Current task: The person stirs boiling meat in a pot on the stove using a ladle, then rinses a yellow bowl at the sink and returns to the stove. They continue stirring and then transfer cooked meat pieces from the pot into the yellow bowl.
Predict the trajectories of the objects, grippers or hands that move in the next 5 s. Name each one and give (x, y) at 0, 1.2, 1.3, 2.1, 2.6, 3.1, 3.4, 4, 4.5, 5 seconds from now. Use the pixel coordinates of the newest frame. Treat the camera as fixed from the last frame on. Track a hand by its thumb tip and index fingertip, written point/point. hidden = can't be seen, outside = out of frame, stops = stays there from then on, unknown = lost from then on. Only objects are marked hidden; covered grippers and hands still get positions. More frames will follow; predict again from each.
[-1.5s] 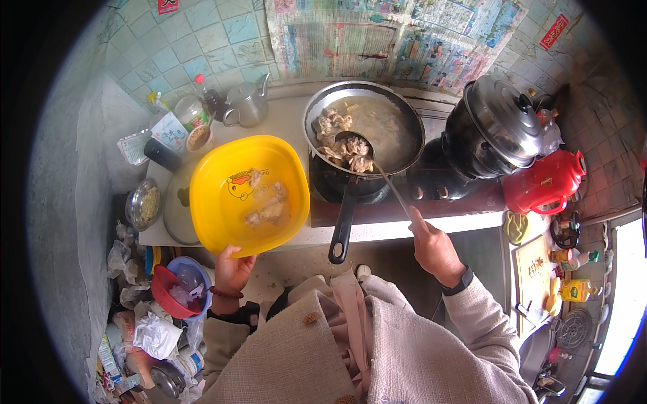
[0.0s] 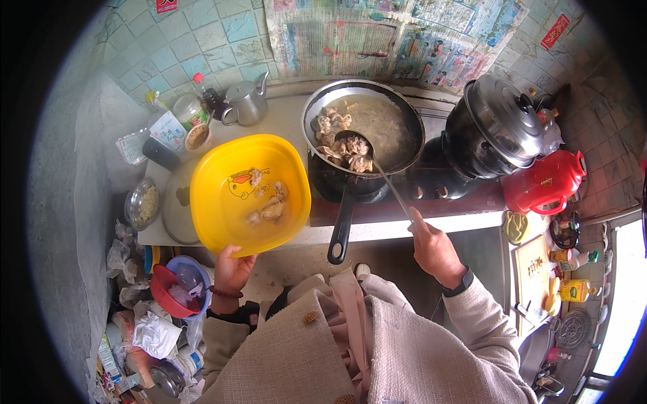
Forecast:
yellow plastic bowl: (250, 194) (253, 197) (254, 197) (268, 200) (260, 203) (259, 204) (258, 206) (258, 204) stops
metal ladle: (378, 168) (389, 174) (388, 174) (298, 197) (385, 123) (417, 115) (404, 135) (377, 157) (374, 163) (376, 165)
scoop of cooked meat pieces: (353, 150) (360, 152) (360, 152) (271, 197) (277, 197) (277, 197) (276, 196) (277, 196) (279, 194) (282, 193)
left hand: (238, 244)/(243, 233) (240, 247)/(246, 235) (240, 247)/(246, 236) (253, 250)/(257, 235) (247, 252)/(251, 237) stops
right hand: (419, 234)/(414, 211) (430, 207)/(418, 200) (430, 207)/(418, 200) (368, 239)/(349, 218) (431, 179)/(422, 159) (446, 156)/(444, 144) (425, 164)/(423, 160) (407, 181)/(399, 181) (412, 197)/(400, 192) (416, 209)/(407, 198)

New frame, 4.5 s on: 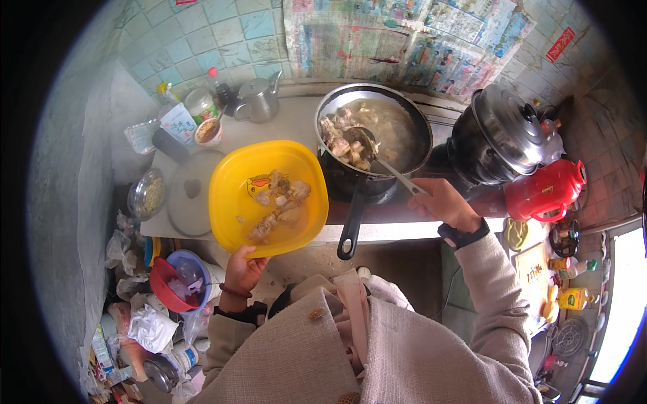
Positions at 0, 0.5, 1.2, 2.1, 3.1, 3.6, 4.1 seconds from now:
right hand: (419, 198)/(408, 193) (423, 210)/(415, 199) (428, 218)/(421, 201) (426, 225)/(423, 204) (428, 226)/(424, 205) (428, 225)/(424, 204) (429, 217)/(421, 208)

